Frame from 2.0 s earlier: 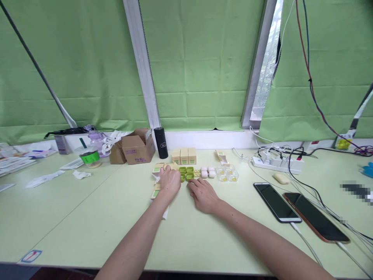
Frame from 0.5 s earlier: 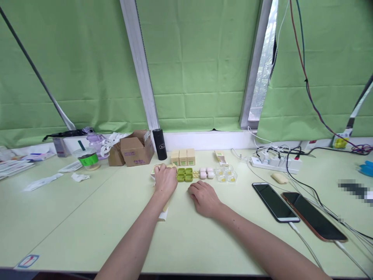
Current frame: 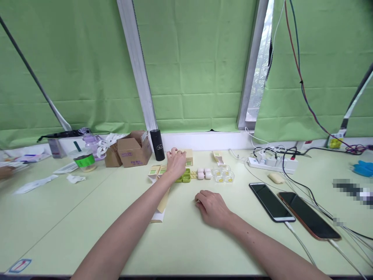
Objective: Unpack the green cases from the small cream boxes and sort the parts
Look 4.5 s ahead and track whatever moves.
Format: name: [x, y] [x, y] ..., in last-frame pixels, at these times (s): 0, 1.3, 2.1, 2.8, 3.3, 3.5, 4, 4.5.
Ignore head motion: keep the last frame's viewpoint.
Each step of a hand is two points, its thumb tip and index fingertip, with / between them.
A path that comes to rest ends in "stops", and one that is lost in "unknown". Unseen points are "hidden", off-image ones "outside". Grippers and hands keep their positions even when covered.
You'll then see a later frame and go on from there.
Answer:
small cream box with green label: [189, 159] [198, 154] [201, 188] [200, 188] [199, 188] [200, 188] [198, 186] [200, 184]
left hand: [183, 162]/[186, 156] [194, 156]/[196, 150] [193, 189]/[196, 176] [190, 192]/[193, 180] [196, 193]/[193, 178] [198, 194]/[195, 180] [199, 193]/[196, 180] [196, 191]/[200, 183]
right hand: [201, 203]/[198, 204] [205, 195]/[201, 193] [212, 190]/[210, 183] [211, 187]/[209, 180] [213, 184]/[210, 177] [212, 184]/[210, 177] [208, 184]/[208, 178] [204, 190]/[206, 181]

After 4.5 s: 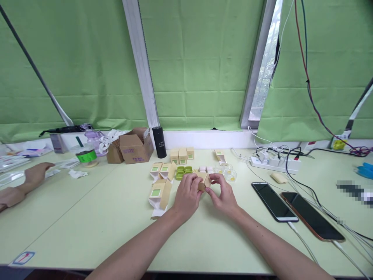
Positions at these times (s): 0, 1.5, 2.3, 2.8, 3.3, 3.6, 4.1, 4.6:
small cream box with green label: [203, 182] [206, 182] [202, 183] [200, 185] [204, 186] [203, 186] [202, 184] [198, 177]
green plastic case: hidden hidden [202, 184] [203, 185] [205, 184] [207, 184] [207, 183] [215, 178]
clear plastic cover: hidden hidden hidden hidden hidden hidden [209, 184] [217, 179]
left hand: [199, 189]/[203, 181] [199, 192]/[203, 175] [198, 191]/[199, 175] [199, 193]/[200, 176] [201, 195]/[207, 179] [200, 193]/[205, 178] [198, 191]/[203, 176] [195, 184]/[193, 168]
right hand: [208, 187]/[209, 179] [221, 183]/[210, 176] [214, 192]/[211, 189] [211, 190]/[206, 183] [209, 187]/[207, 189] [209, 184]/[210, 187] [210, 180]/[211, 184] [220, 172]/[220, 177]

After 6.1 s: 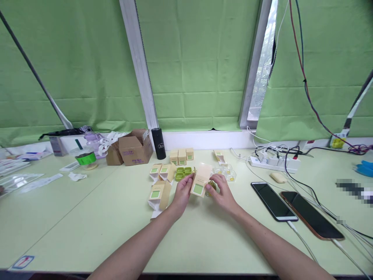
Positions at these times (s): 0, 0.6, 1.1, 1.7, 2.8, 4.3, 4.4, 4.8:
small cream box with green label: [201, 180] [207, 173] [206, 174] [205, 176] [205, 176] [208, 186] [208, 186] [208, 181]
left hand: [193, 177]/[197, 174] [202, 186]/[199, 175] [200, 186]/[198, 174] [199, 193]/[198, 174] [202, 189]/[198, 176] [191, 189]/[201, 192] [192, 189]/[202, 193] [198, 187]/[200, 187]
right hand: [206, 184]/[205, 181] [211, 177]/[210, 180] stops

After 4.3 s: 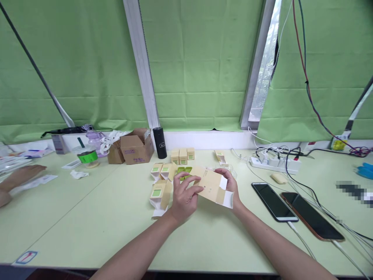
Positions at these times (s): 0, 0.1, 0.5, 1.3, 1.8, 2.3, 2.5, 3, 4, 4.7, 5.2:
small cream box with green label: [210, 185] [210, 185] [210, 180] [135, 184] [142, 199] [146, 196] stops
green plastic case: [212, 188] [212, 188] [212, 188] [212, 188] [212, 188] [212, 188] [212, 188] [212, 186] [207, 180] [209, 179] [207, 181]
clear plastic cover: [212, 193] [212, 193] [212, 193] [212, 193] [212, 193] [212, 193] [212, 193] [212, 191] [208, 181] stops
left hand: [193, 188]/[203, 191] [194, 188]/[203, 192] [199, 187]/[201, 186] [127, 181]/[121, 192] [140, 192]/[132, 203] [140, 186]/[137, 190] [160, 183]/[161, 179] [213, 195]/[213, 180] [206, 175]/[203, 176] [200, 176]/[202, 175] [203, 178]/[202, 176]

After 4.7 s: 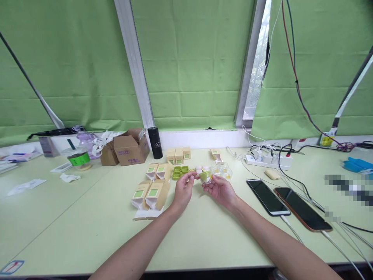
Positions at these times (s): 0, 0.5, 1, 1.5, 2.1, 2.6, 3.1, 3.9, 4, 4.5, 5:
green plastic case: [205, 177] [202, 179] [200, 182] [196, 177] [188, 177] [190, 178] [191, 178] [192, 181] [194, 180] [201, 179] [198, 181]
clear plastic cover: [207, 180] [205, 181] [202, 184] [200, 180] [212, 169] [230, 179] [230, 180] stops
small white rounded piece: hidden hidden hidden hidden hidden [195, 178] [196, 178] [196, 180] [198, 179] [205, 177] [203, 180]
left hand: [195, 175]/[197, 174] [198, 177]/[197, 174] [196, 179]/[195, 180] [191, 175]/[190, 177] [186, 173]/[185, 177] [188, 175]/[186, 178] [188, 176]/[187, 179] [193, 181]/[191, 179] [193, 179]/[192, 180] [189, 175]/[189, 178] [194, 176]/[191, 177]
right hand: [211, 175]/[208, 178] [205, 183]/[207, 172] [201, 189]/[202, 175] [203, 189]/[203, 172] [218, 176]/[215, 176] [237, 182]/[235, 184] [237, 184]/[233, 180] [201, 183]/[193, 174] [201, 182]/[195, 174] [205, 177]/[203, 177] [200, 183]/[204, 176]

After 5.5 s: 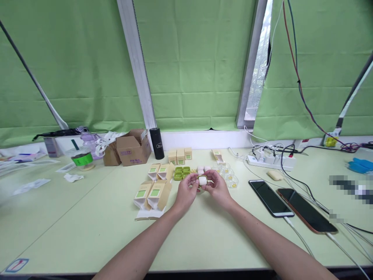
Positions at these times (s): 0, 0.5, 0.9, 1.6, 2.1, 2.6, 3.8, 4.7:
right hand: [202, 186]/[205, 175] [203, 186]/[199, 177] [203, 185]/[197, 177] [204, 184]/[197, 177] [207, 183]/[202, 173] [203, 184]/[202, 178] [205, 186]/[197, 180] [203, 182]/[200, 178]

